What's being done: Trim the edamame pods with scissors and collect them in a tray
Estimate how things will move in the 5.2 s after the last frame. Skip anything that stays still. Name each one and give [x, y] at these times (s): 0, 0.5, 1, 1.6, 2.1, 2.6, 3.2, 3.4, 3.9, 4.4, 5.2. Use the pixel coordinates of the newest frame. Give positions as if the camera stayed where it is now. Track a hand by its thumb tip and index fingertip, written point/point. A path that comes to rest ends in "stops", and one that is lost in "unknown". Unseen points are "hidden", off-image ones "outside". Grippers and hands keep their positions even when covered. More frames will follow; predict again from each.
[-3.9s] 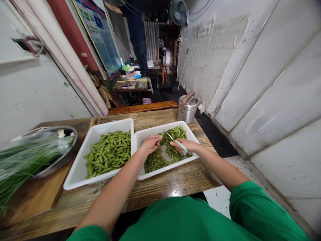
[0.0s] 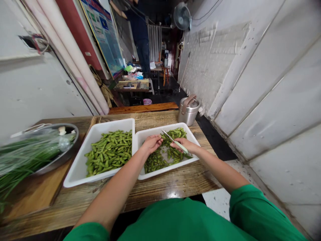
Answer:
left hand: [162, 137]/[161, 136] [163, 139]/[163, 137] [163, 138]/[162, 137] [164, 140]/[164, 138] [170, 148]/[167, 149] [170, 154]/[168, 150] [166, 139]/[165, 138] stops

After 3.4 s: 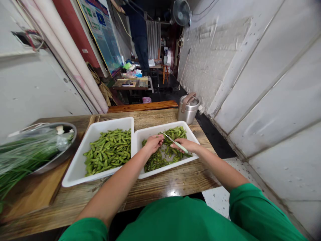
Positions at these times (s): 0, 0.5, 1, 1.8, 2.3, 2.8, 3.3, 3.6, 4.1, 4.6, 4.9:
scissors with pale green handles: [177, 143] [176, 142] [177, 143] [177, 142] [177, 141] [178, 141] [177, 143] [177, 141] [176, 142] [178, 137] [181, 134]
handful of green edamame pods: [161, 139] [162, 139] [161, 139] [162, 138] [162, 140] [162, 143] [161, 141] [159, 139] [160, 138] [119, 132] hidden
left hand: [165, 138]/[164, 136] [164, 136]/[164, 136] [165, 138]/[165, 137] [164, 138]/[163, 136] [169, 151]/[167, 150] [166, 141]/[165, 142] [165, 141]/[164, 141] [162, 137]/[161, 136] [162, 135]/[161, 135] [126, 130]/[124, 129] [147, 133]/[146, 131]
right hand: [171, 147]/[176, 148] [171, 146]/[176, 148] [171, 146]/[177, 148] [171, 145]/[178, 146] [171, 144]/[178, 145] [171, 143]/[176, 146] [172, 148]/[179, 149] [171, 144]/[176, 147] [171, 143]/[175, 148] [172, 139]/[178, 142] [175, 134]/[179, 138]

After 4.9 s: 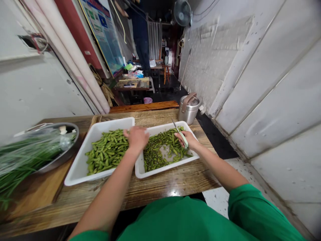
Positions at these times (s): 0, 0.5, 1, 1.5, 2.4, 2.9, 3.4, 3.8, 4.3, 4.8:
scissors with pale green handles: [181, 134] [177, 140] [176, 142] [175, 142] [175, 140] [175, 142] [178, 136] [178, 133] [177, 135] [175, 141]
handful of green edamame pods: hidden [165, 136] [159, 139] [158, 139] [156, 141] [158, 138] [159, 140] [159, 139] stops
left hand: [148, 133]/[146, 131] [167, 137]/[167, 137] [162, 137]/[161, 137] [162, 137]/[160, 138] [161, 137]/[159, 137] [164, 137]/[162, 139] [164, 138]/[164, 138] [177, 150]/[175, 149] [179, 151]/[179, 151] [163, 136]/[158, 136]
right hand: [175, 134]/[179, 138] [171, 143]/[175, 143] [170, 147]/[175, 148] [170, 146]/[176, 148] [170, 144]/[176, 145] [170, 147]/[172, 147] [172, 138]/[177, 142] [173, 138]/[174, 137] [174, 138]/[174, 136] [170, 145]/[171, 145]

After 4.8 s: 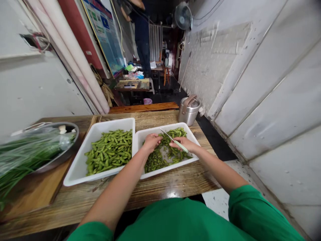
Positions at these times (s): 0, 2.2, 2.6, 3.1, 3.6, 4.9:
scissors with pale green handles: [176, 142] [181, 135] [181, 135] [178, 142] [177, 143] [178, 137]
left hand: [164, 137]/[158, 137] [169, 140]/[170, 136] [170, 140]/[172, 138] [166, 138]/[164, 140] [167, 140]/[164, 141] [163, 138]/[162, 138]
right hand: [171, 146]/[172, 146] [175, 135]/[178, 139] [175, 136]/[178, 139] [172, 144]/[176, 146] [171, 147]/[178, 149] [172, 140]/[178, 144]

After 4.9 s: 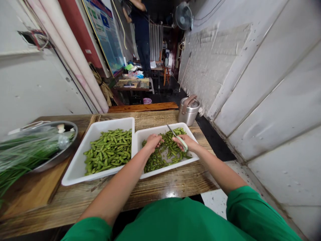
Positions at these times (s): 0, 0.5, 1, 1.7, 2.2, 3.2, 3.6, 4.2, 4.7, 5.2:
handful of green edamame pods: [160, 140] hidden hidden [160, 138] [160, 138] [160, 139] [158, 137] [134, 130] hidden hidden
left hand: [163, 138]/[162, 138] [172, 141]/[174, 140] [168, 139]/[169, 138] [166, 138]/[163, 137] [163, 136]/[161, 137] [163, 137]/[159, 137] [165, 138]/[162, 137] [138, 127]/[138, 126] [158, 146]/[158, 146] [163, 140]/[163, 140]
right hand: [172, 139]/[177, 144] [174, 138]/[176, 140] [173, 143]/[175, 144] [172, 148]/[174, 148] [172, 146]/[173, 146] [171, 145]/[177, 147] [171, 147]/[175, 148] [174, 141]/[176, 143] [173, 141]/[175, 142] [171, 145]/[176, 147]

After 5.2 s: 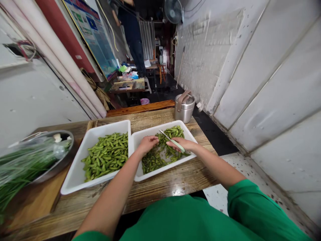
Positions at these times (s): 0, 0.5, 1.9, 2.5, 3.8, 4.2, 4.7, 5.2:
handful of green edamame pods: [155, 139] [155, 138] [147, 138] hidden [153, 140] [153, 140] [149, 137] [153, 138]
left hand: [160, 141]/[160, 140] [160, 139]/[160, 142] [152, 138]/[150, 138] [154, 148]/[154, 148] [158, 136]/[158, 139] [156, 137]/[154, 137] [155, 134]/[152, 135] [158, 136]/[156, 138]

